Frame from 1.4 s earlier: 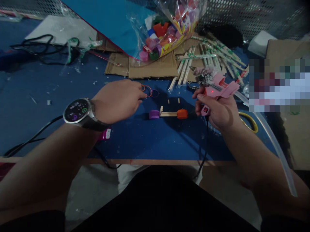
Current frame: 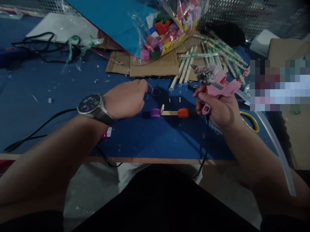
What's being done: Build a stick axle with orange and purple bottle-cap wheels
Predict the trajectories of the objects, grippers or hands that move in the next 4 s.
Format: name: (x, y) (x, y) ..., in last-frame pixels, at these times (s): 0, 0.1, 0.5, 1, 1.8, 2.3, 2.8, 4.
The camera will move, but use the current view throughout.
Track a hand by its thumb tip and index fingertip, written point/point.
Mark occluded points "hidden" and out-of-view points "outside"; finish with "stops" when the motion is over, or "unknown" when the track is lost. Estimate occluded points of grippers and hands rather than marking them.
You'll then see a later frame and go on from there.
purple rubber band: (156, 92) (156, 92) (155, 92) (160, 86) stops
left hand: (141, 99)/(145, 93) (142, 99)/(145, 94) (144, 98)/(146, 95) (146, 100)/(146, 92) (145, 101)/(145, 96) (145, 97)/(144, 90) (142, 93)/(144, 90) (144, 92)/(149, 87)

